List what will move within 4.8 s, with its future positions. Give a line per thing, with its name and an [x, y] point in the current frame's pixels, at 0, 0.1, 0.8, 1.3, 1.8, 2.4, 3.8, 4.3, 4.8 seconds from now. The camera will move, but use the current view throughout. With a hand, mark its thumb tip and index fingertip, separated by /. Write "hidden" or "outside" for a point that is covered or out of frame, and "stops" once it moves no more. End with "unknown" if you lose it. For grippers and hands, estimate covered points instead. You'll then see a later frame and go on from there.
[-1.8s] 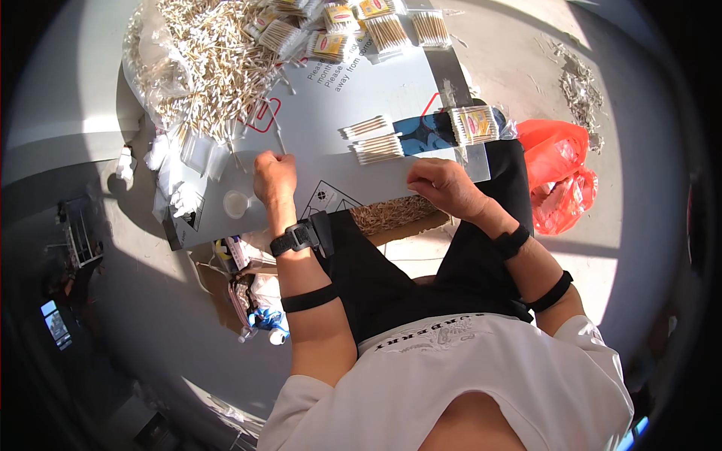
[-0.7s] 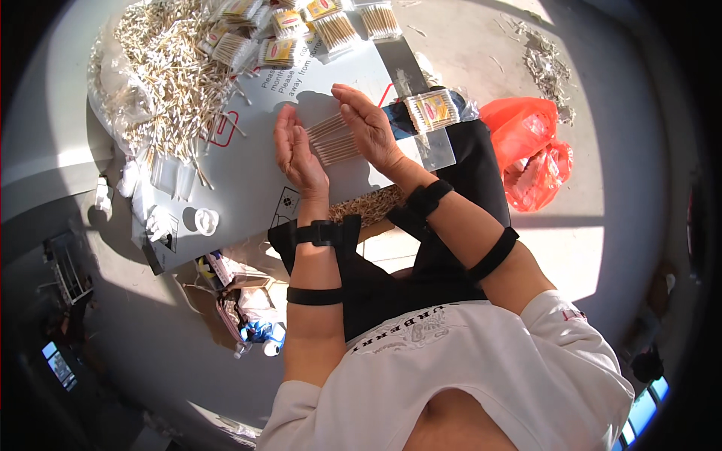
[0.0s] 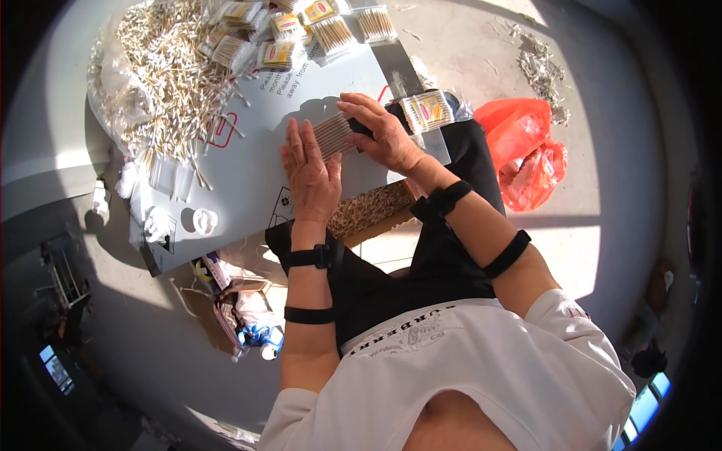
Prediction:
bunch of wooden cotton swabs: [333, 134] [331, 137] [364, 128] stops
left hand: [341, 154]/[309, 120] [320, 143]/[284, 120] [335, 115]/[318, 96] [390, 150]/[353, 110] [384, 156]/[355, 116] [385, 155]/[355, 118] unknown
right hand: [349, 141]/[335, 109] [353, 116]/[344, 91] [373, 104]/[364, 86] [378, 144]/[362, 112] [377, 142]/[365, 114] [380, 140]/[368, 118] [382, 121]/[384, 123] [383, 118]/[381, 116] [372, 137]/[368, 124]

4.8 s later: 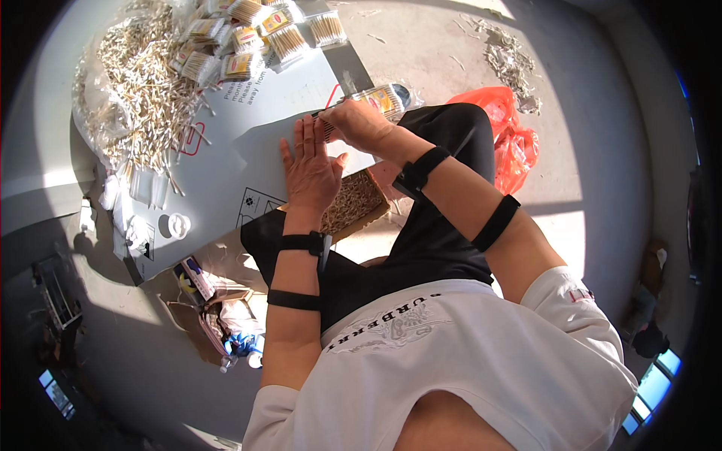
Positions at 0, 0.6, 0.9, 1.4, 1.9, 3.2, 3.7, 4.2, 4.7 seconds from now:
bunch of wooden cotton swabs: [326, 127] [327, 128] [331, 122] [342, 119] [346, 115] [348, 115] [355, 112] stops
dark blue plastic strip: hidden hidden [349, 113] [308, 126] [308, 125] [306, 134] stops
right hand: [331, 136]/[326, 124] [334, 131]/[327, 124] [385, 70]/[389, 61] [378, 77]/[384, 94] [377, 78]/[383, 94] [384, 79]/[375, 93] [391, 78]/[383, 94] [390, 77]/[384, 97] [389, 78]/[380, 100]

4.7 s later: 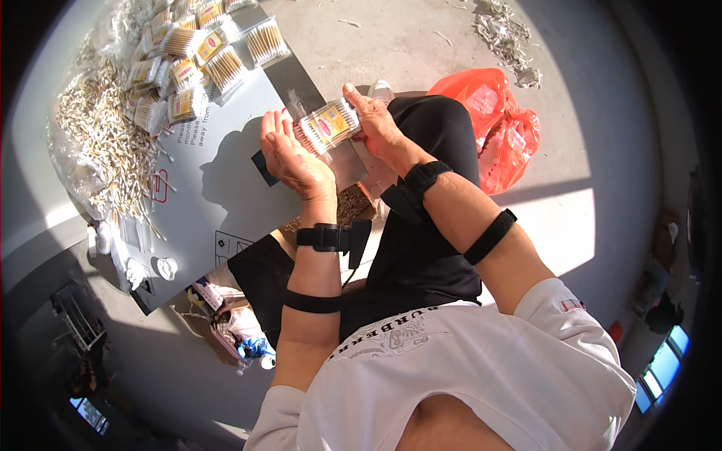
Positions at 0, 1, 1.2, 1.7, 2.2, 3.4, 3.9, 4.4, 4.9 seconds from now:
dark blue plastic strip: [266, 166] [265, 167] [264, 168] [267, 166] [269, 165] [266, 166] [264, 167] [265, 167] [284, 152]
right hand: [345, 84]/[340, 110] [351, 98]/[351, 111] [349, 98]/[352, 110] [352, 101]/[359, 108] [353, 102]/[361, 108] [350, 88]/[345, 106] [346, 90]/[342, 107] [343, 90]/[339, 114] [343, 89]/[337, 112]

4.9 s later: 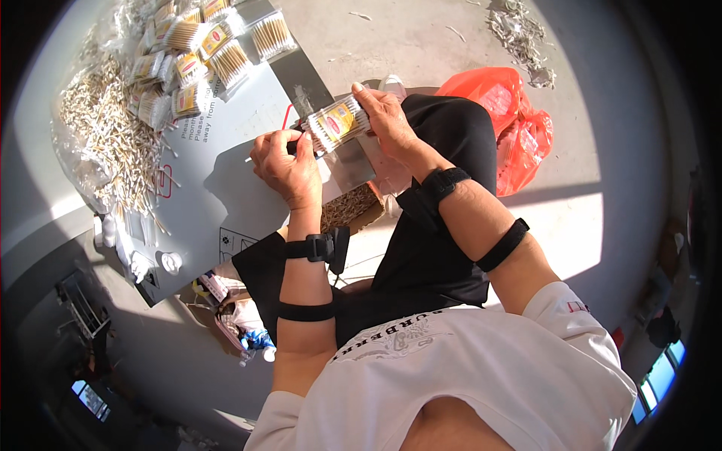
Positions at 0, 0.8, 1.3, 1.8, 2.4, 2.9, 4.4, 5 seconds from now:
clear swab packet with yellow label: [340, 122] [339, 122] [335, 124] [330, 128] [327, 131] [333, 126] [337, 125] [349, 116]
dark blue plastic strip: [292, 148] [270, 164] [267, 167] [264, 158] [265, 163] hidden [268, 163] [268, 154]
right hand: [354, 85]/[347, 108] [351, 86]/[346, 110] [368, 89]/[367, 102] [354, 101]/[358, 113] [335, 98]/[349, 120] [362, 101]/[362, 110] [358, 100]/[363, 111] [376, 92]/[379, 99]

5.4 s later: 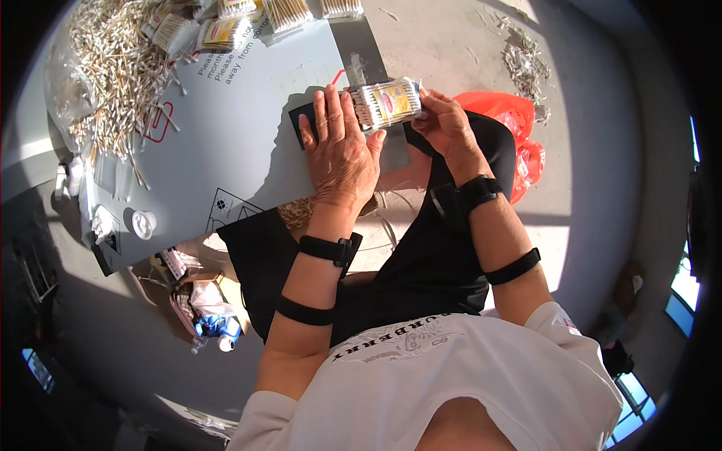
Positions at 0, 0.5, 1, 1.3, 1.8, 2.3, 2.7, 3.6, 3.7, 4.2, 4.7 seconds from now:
left hand: [379, 133]/[344, 96] [384, 134]/[342, 95] [384, 132]/[342, 95] [383, 133]/[341, 95] [381, 134]/[333, 92] [388, 136]/[337, 92] [388, 139]/[340, 94] [371, 149]/[359, 110] [374, 150]/[361, 112] [361, 147]/[352, 114] [369, 148]/[360, 117]
right hand: [419, 91]/[415, 93] [421, 89]/[414, 93] [421, 89]/[415, 94] [418, 89]/[413, 95] [417, 70]/[403, 88] [405, 71]/[395, 93] [403, 72]/[393, 96] [408, 72]/[399, 95] stops

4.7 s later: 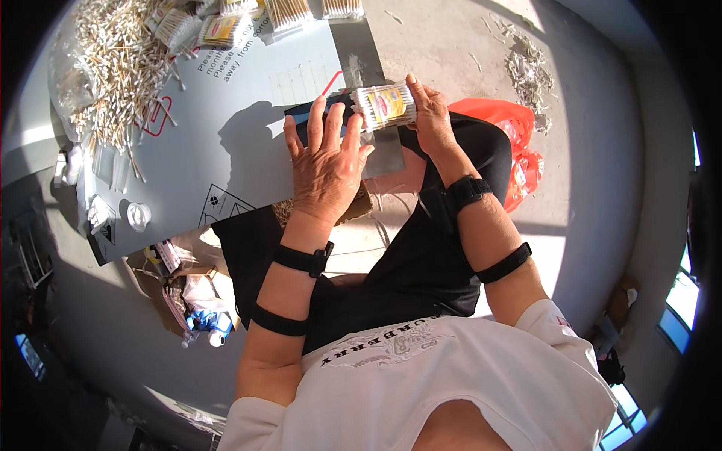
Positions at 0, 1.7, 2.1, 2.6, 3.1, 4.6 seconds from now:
clear swab packet with yellow label: [387, 105] [382, 106] [379, 105] [406, 105] [403, 104] [421, 112]
dark blue plastic strip: [305, 118] [302, 121] [302, 120] [330, 120] [318, 125] [318, 125]
left hand: [365, 150]/[358, 118] [386, 141]/[343, 96] [391, 158]/[346, 111] [251, 138]/[235, 114] [229, 147]/[214, 129] [219, 155]/[209, 136]
right hand: [411, 74]/[399, 93] [406, 75]/[392, 98] [405, 74]/[390, 94] [443, 78]/[436, 90] [401, 77]/[419, 62] [403, 62]/[415, 58]

